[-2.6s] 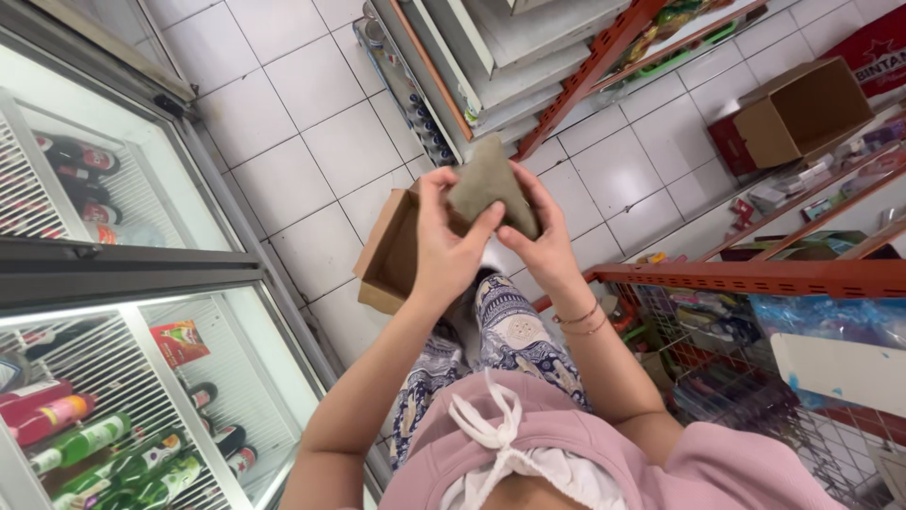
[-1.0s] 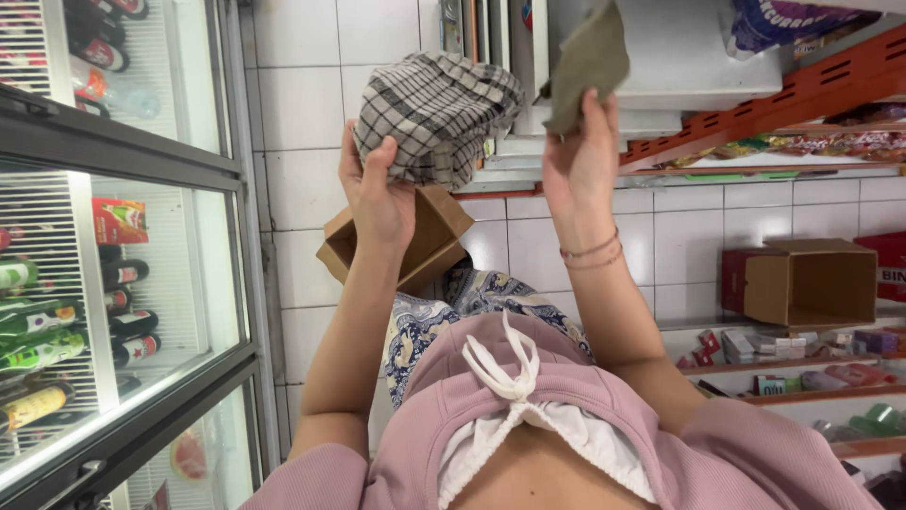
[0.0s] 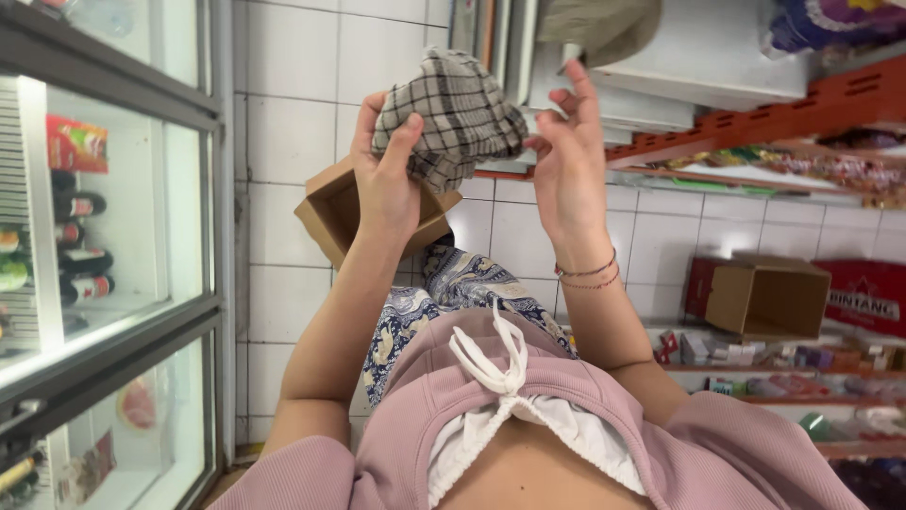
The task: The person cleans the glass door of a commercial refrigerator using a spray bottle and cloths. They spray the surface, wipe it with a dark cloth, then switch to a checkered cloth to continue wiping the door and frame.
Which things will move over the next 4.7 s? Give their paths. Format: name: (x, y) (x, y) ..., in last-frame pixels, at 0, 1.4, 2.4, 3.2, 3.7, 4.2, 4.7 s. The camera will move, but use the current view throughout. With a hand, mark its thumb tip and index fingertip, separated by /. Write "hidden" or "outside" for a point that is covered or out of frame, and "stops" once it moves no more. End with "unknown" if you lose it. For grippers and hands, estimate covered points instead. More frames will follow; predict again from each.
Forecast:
checkered cloth: (450, 119) outside hidden hidden hidden hidden hidden
left hand: (415, 119)/(399, 99) outside unknown
right hand: (544, 129)/(571, 65) outside unknown

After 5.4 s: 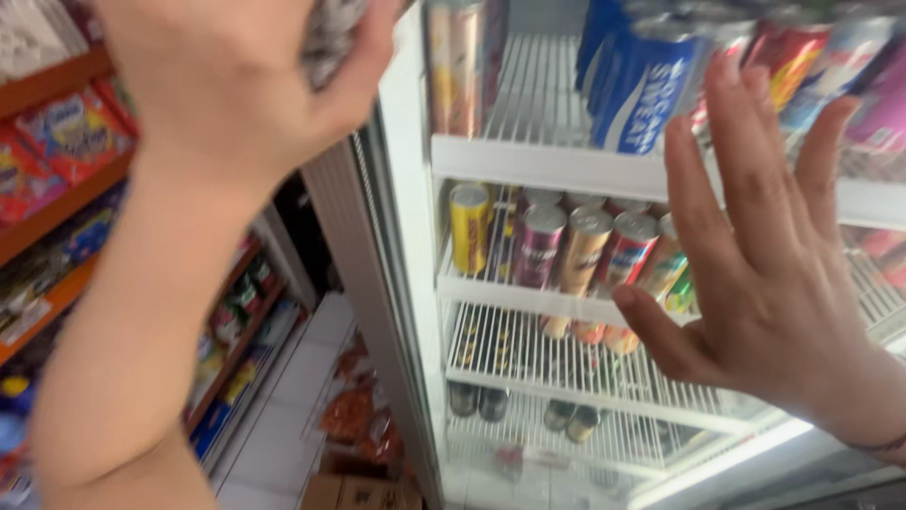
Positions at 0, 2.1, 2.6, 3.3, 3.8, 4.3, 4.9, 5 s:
checkered cloth: (334, 40) (899, 438) outside (675, 483) (566, 432) (507, 422) (439, 410) (414, 409)
left hand: (386, 95)/(402, 13) (902, 469)/outside outside (681, 492)/(695, 486) (575, 452)/(598, 445) (462, 413)/(469, 394) (423, 404)/(438, 395) (422, 408)/(438, 395)
right hand: (617, 285)/(684, 129) outside outside outside outside/(674, 496) (542, 494)/(542, 470) (530, 503)/(525, 483) (531, 504)/(526, 484)

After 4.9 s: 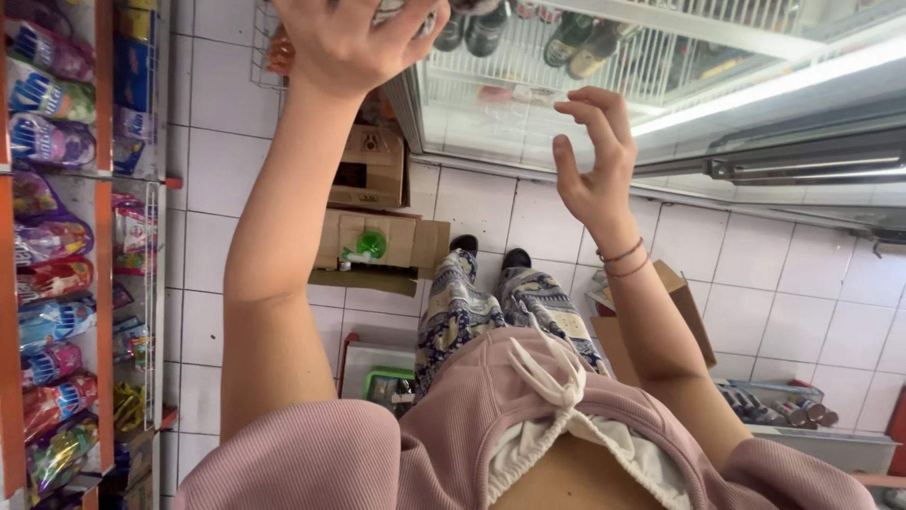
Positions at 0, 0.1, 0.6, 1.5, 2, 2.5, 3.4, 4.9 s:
checkered cloth: (439, 7) (399, 8) (416, 103) (594, 72) (678, 100) (677, 119) (640, 148) (513, 128)
left hand: outside (410, 6)/outside (452, 117)/(443, 109) (605, 102)/(614, 90) (664, 114)/(689, 116) (664, 132)/(685, 131) (633, 177)/(653, 173) (520, 145)/(528, 131)
right hand: (561, 136)/(561, 112) (560, 137)/(559, 114) (560, 142)/(560, 127) (629, 146)/(672, 140) (633, 159)/(679, 176) (645, 173)/(689, 192) (624, 209)/(649, 204) (554, 179)/(559, 166)

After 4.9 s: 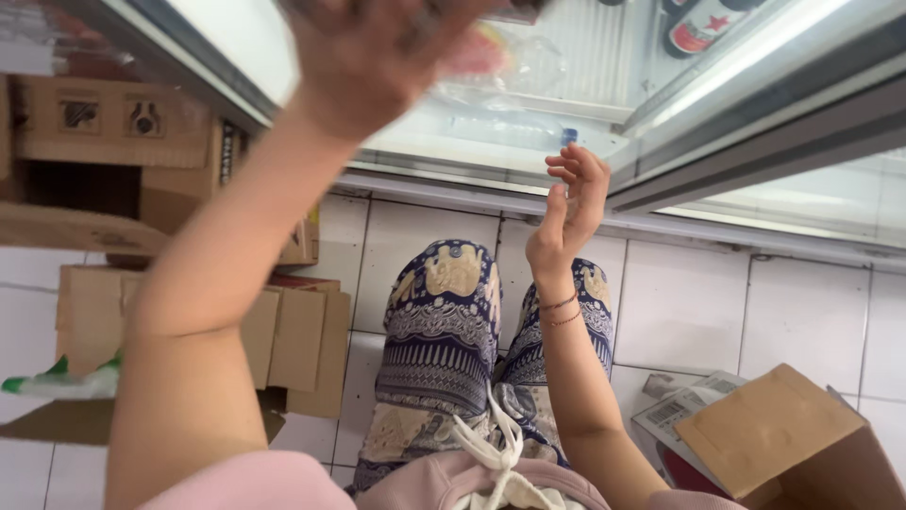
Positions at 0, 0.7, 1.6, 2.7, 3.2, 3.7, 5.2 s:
checkered cloth: (418, 14) hidden (226, 103) (327, 133) hidden hidden hidden
left hand: (451, 80)/(466, 19) (329, 51)/(341, 33) (285, 94)/(248, 86) (183, 216)/(238, 72) unknown
right hand: (559, 182)/(572, 145) (430, 165)/(427, 128) (379, 176)/(376, 148) (470, 117)/(426, 106) unknown

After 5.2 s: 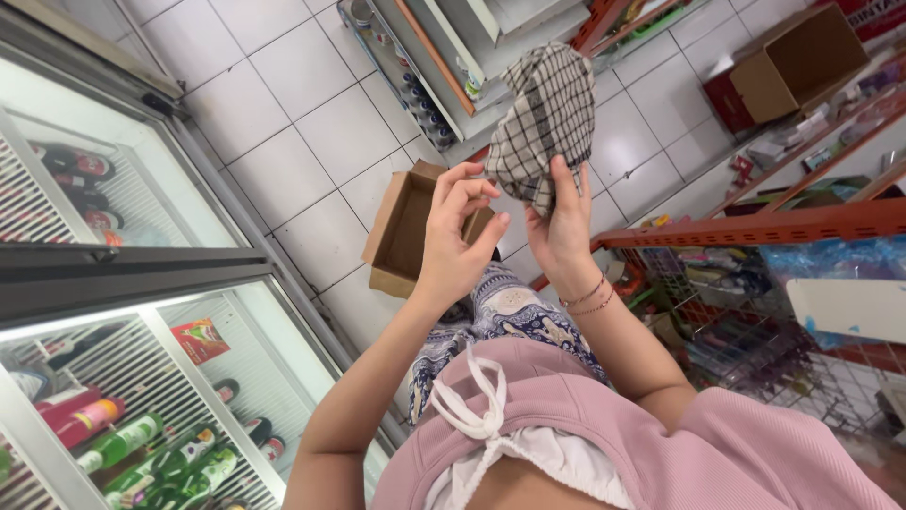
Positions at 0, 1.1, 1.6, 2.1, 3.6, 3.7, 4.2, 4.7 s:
checkered cloth: (545, 125) outside outside outside hidden hidden hidden hidden
left hand: (505, 218)/(496, 195) outside outside (588, 132)/(611, 95) outside outside outside outside
right hand: (560, 162)/(566, 147) outside outside (640, 125)/(660, 106) outside outside outside outside

